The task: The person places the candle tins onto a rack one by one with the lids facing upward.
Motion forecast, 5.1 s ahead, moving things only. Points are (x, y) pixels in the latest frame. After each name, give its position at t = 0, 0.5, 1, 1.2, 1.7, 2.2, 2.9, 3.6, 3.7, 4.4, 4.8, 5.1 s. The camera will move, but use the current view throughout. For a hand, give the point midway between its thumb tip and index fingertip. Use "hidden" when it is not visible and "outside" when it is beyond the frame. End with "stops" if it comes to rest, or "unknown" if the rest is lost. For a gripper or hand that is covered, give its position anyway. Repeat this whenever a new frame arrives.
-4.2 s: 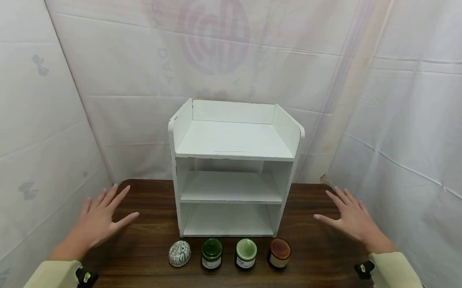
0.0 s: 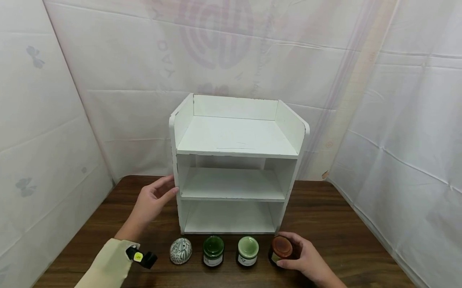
amber candle jar with black lid: (281, 250) (280, 250) (281, 250) (280, 250) (281, 251) (282, 250) (283, 246) (284, 243) (284, 243) (283, 239) (282, 237) (280, 236)
right hand: (273, 248) (273, 249) (273, 249) (273, 249) (273, 249) (274, 248) (275, 244) (276, 242) (276, 241) (276, 238) (277, 236) (275, 232)

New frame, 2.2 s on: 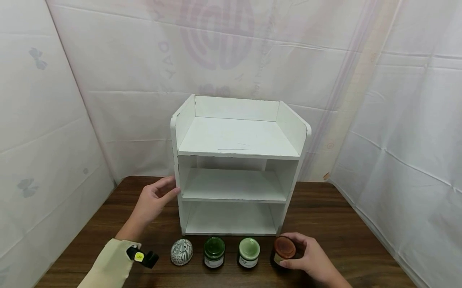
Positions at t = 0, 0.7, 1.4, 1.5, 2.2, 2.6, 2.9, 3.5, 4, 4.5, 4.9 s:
amber candle jar with black lid: (283, 251) (284, 248) (285, 244) (285, 244) (284, 241) (283, 239) (282, 238) (280, 238) (279, 236) stops
right hand: (275, 249) (276, 246) (277, 243) (277, 243) (277, 240) (278, 237) (277, 233) stops

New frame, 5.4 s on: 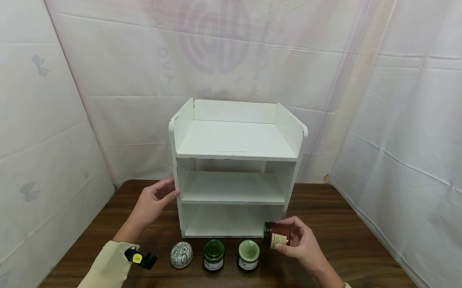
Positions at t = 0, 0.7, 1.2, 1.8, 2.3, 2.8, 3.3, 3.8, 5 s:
amber candle jar with black lid: (277, 235) (276, 235) (276, 232) (277, 231) (277, 230) (278, 229) (278, 230) (277, 229) (270, 223)
right hand: (272, 235) (269, 234) (269, 233) (270, 233) (270, 232) (272, 230) (271, 230) (270, 228) (263, 223)

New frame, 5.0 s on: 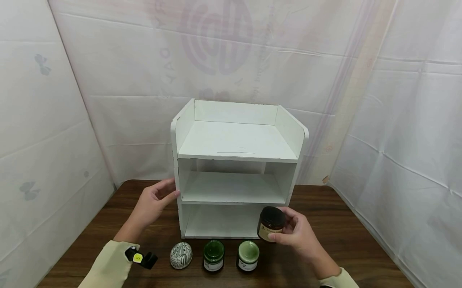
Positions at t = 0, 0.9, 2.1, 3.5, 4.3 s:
amber candle jar with black lid: (271, 224) (267, 214) (258, 200) (248, 184) (241, 173)
right hand: (263, 224) (260, 215) (251, 200) (239, 183) (232, 174)

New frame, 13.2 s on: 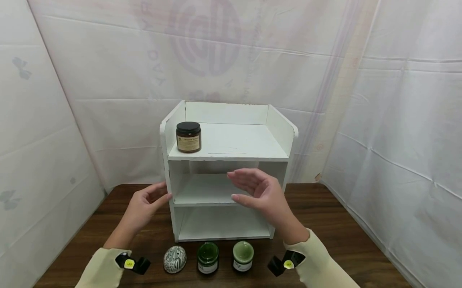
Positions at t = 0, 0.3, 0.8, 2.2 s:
right hand: (228, 187) (232, 196) (234, 216) (238, 245)

